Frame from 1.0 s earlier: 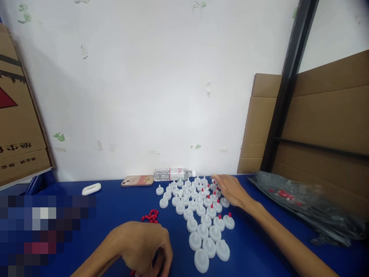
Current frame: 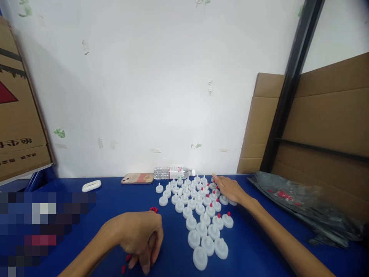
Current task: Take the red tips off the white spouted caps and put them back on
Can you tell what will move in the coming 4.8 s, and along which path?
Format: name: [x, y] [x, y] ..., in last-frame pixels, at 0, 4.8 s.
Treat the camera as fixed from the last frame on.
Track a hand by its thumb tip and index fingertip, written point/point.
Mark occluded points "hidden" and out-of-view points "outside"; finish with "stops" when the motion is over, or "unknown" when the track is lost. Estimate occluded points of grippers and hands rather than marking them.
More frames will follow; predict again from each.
left hand: outside/[149, 267] [122, 264]/[138, 258]
right hand: [214, 176]/[213, 184] [234, 252]/[216, 237]

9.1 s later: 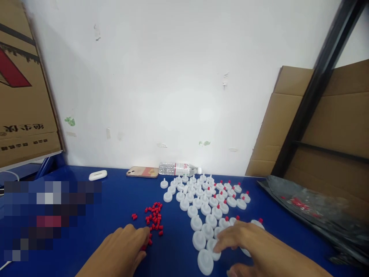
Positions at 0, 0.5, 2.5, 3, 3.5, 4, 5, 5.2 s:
white spouted cap: [214, 249] [214, 228] [195, 247] [250, 259] [241, 263] stops
white spouted cap: [220, 234] [220, 234] [220, 234] [220, 234] [220, 234] [221, 235] [209, 231] [205, 255]
small red tip: hidden hidden [207, 249] [252, 246] [244, 251] hidden hidden hidden
left hand: [135, 249]/[143, 251] [149, 239]/[153, 250] unknown
right hand: [239, 272]/[219, 252] [218, 231]/[212, 225] [203, 256]/[201, 255] [255, 258]/[249, 259] [230, 236]/[226, 236] [221, 245]/[216, 232] [213, 237]/[204, 226] [218, 265]/[203, 245]

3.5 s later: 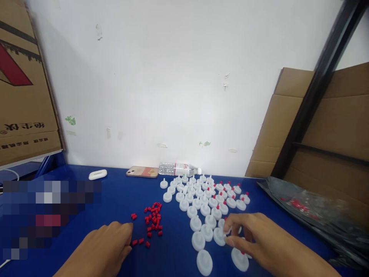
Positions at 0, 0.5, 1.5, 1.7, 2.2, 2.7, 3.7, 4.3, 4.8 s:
white spouted cap: [220, 236] [220, 236] [208, 232] [204, 256] [200, 259] [193, 214] [184, 226] [204, 235] [218, 242]
small red tip: hidden hidden hidden hidden hidden [179, 223] [184, 253] [205, 236] [217, 226]
left hand: [120, 242]/[123, 252] [150, 232]/[151, 241] [167, 220]/[175, 218] [166, 219]/[173, 219] [167, 222]/[174, 221] [175, 225]/[183, 219] unknown
right hand: [229, 237]/[225, 237] [220, 246]/[216, 233] [212, 238]/[203, 227] [217, 266]/[202, 246] [211, 268]/[199, 255] [199, 219]/[198, 221] [192, 267]/[179, 224] [189, 242]/[184, 208] [222, 233]/[218, 236]

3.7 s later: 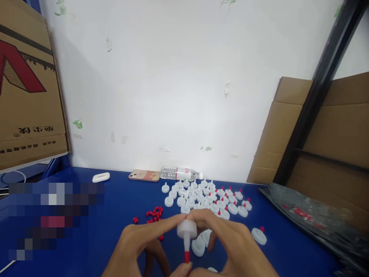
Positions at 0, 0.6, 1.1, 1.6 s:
white spouted cap: [187, 229] [206, 240] [220, 247] [228, 265]
small red tip: [187, 256] [207, 241] [219, 231] hidden
right hand: [194, 271]/[182, 227] [192, 246]/[187, 212] [224, 238]/[220, 241] [232, 255]/[222, 250]

